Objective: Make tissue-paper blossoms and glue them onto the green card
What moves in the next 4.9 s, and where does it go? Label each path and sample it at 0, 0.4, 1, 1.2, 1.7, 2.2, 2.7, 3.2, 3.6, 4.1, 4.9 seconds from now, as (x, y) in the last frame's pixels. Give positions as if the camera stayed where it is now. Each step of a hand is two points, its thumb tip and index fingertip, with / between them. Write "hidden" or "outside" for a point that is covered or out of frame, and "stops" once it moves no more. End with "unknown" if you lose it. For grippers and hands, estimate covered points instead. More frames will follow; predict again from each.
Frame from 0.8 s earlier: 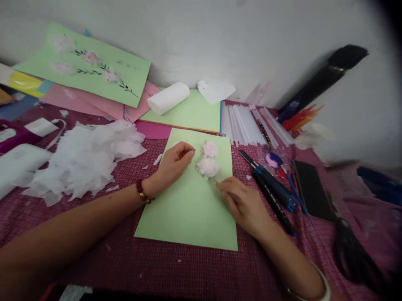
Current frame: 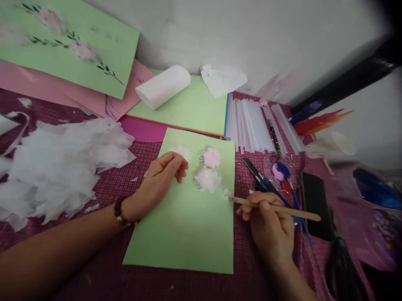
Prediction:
green card with three tissue blossoms: (190, 194) (190, 194) (190, 194) (190, 194) (190, 194) (190, 194) (190, 194) (190, 194) (190, 194) (190, 194) (179, 202)
pointed wooden stick: (274, 208) (236, 219) (230, 234) (228, 232) (227, 240) (265, 226) (233, 229) (253, 214) (270, 201) (254, 207) (305, 269)
left hand: (183, 159)/(186, 168) (191, 177)/(189, 184) (203, 208)/(205, 201) (202, 204)/(205, 197) (200, 199)/(201, 196) (198, 196)/(189, 204) (186, 159)/(183, 178) (189, 178)/(175, 193) (194, 195)/(185, 204) (192, 254)/(196, 225) outside/(123, 284)
right hand: (259, 205)/(251, 206) (233, 221)/(221, 215) (221, 223)/(210, 216) (218, 223)/(210, 217) (221, 231)/(212, 225) (241, 218)/(234, 217) (222, 220)/(212, 215) unknown

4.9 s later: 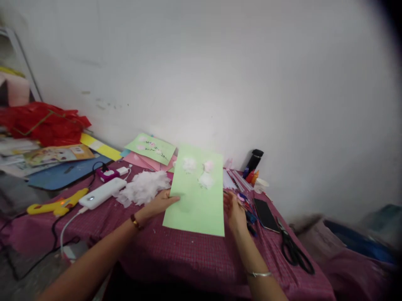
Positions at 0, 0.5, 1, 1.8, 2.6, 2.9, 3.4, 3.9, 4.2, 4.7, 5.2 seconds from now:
green card with three tissue blossoms: (197, 189) (209, 186) (201, 204) (198, 217) (199, 213) (199, 213) (199, 214) (200, 213) (200, 212) (199, 214) (199, 217)
pointed wooden stick: (237, 201) (247, 203) (256, 208) (224, 196) (225, 198) (224, 198) (227, 197) (227, 196) (226, 196) (224, 196) (222, 196)
left hand: (183, 199)/(185, 200) (191, 194)/(192, 192) (191, 198)/(192, 199) (189, 203)/(188, 205) (189, 203)/(189, 205) (189, 203)/(190, 205) (188, 205)/(190, 206) (187, 206)/(191, 206) (187, 205)/(190, 206) (187, 204)/(184, 207) (186, 206)/(184, 209)
right hand: (235, 195)/(229, 193) (235, 193)/(235, 194) (249, 201)/(244, 197) (220, 198)/(218, 197) (222, 201)/(219, 198) (221, 201)/(217, 200) (225, 199)/(222, 196) (224, 197)/(222, 196) (222, 198)/(220, 198) (219, 197)/(218, 198) (218, 197)/(217, 199)

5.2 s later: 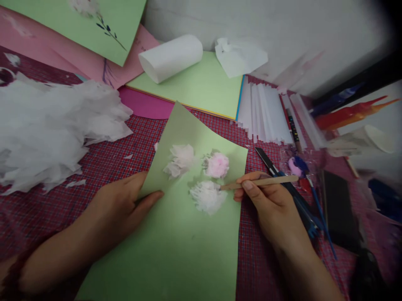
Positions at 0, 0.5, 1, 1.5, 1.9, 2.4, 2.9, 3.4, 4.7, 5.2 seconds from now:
pointed wooden stick: (259, 182) (260, 183) (262, 187) (262, 190) (265, 192) (273, 189) (276, 194) (275, 198) (268, 199) (274, 202)
left hand: (156, 191)/(154, 193) (155, 192)/(156, 190) (156, 191)/(157, 191) (190, 211)/(204, 206) (213, 193)/(211, 198) (211, 194)/(208, 200) (212, 196)/(213, 202) (208, 190)/(209, 190) (197, 198)/(205, 199) (201, 185)/(206, 185)
right hand: (244, 180)/(239, 183) (247, 179)/(242, 182) (248, 182)/(243, 186) (246, 186)/(240, 192) (248, 188)/(240, 200) (264, 181)/(258, 185) (264, 189)/(258, 193) (259, 192)/(255, 199) (255, 192)/(250, 197) (261, 195)/(256, 199)

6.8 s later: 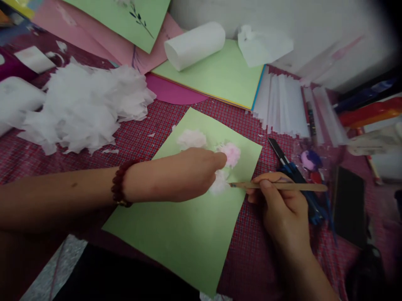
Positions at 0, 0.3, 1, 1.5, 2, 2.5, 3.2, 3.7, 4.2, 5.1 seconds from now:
green card with three tissue blossoms: (196, 192) (196, 192) (196, 192) (196, 192) (196, 192) (196, 192) (196, 192) (196, 192) (196, 192) (211, 193)
pointed wooden stick: (278, 186) (274, 184) (290, 188) (296, 237) (267, 263) (240, 288) hidden hidden hidden (213, 267)
right hand: (262, 181)/(255, 184) (264, 178)/(259, 182) (274, 187)/(266, 184) (277, 225)/(267, 213) (205, 193)/(202, 188) (223, 279)/(213, 260) outside unknown

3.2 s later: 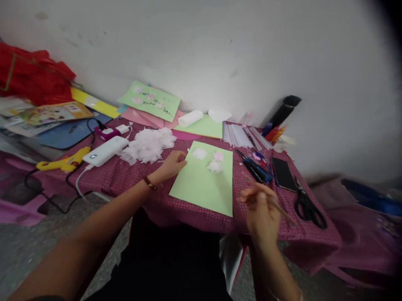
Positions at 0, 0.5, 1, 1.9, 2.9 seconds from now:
green card with three tissue blossoms: (205, 176) (205, 176) (205, 176) (214, 170) (214, 172)
pointed wooden stick: (271, 202) hidden hidden (223, 202) (227, 200)
left hand: (186, 162)/(187, 158) (163, 149)/(165, 147) (183, 203)/(183, 198) (184, 176)/(186, 166) (179, 189)/(184, 179)

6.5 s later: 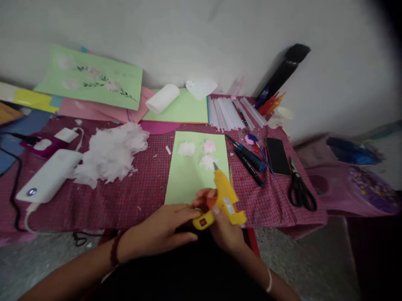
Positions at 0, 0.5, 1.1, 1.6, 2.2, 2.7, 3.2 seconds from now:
green card with three tissue blossoms: (199, 171) (199, 171) (202, 171) (196, 152) (194, 152) stops
yellow hot glue gun: (224, 199) (230, 207) (238, 204) (224, 181) (220, 177) stops
left hand: (195, 236)/(202, 226) (174, 170)/(172, 157) (186, 144)/(182, 146) (176, 149)/(174, 155) (196, 196)/(196, 196) (191, 195)/(190, 195) (197, 198)/(197, 190)
right hand: (214, 206)/(211, 197) (226, 212)/(217, 213) (231, 207)/(222, 208) (217, 187)/(215, 186) (211, 183)/(214, 186) (215, 182)/(215, 182) (213, 182)/(215, 181)

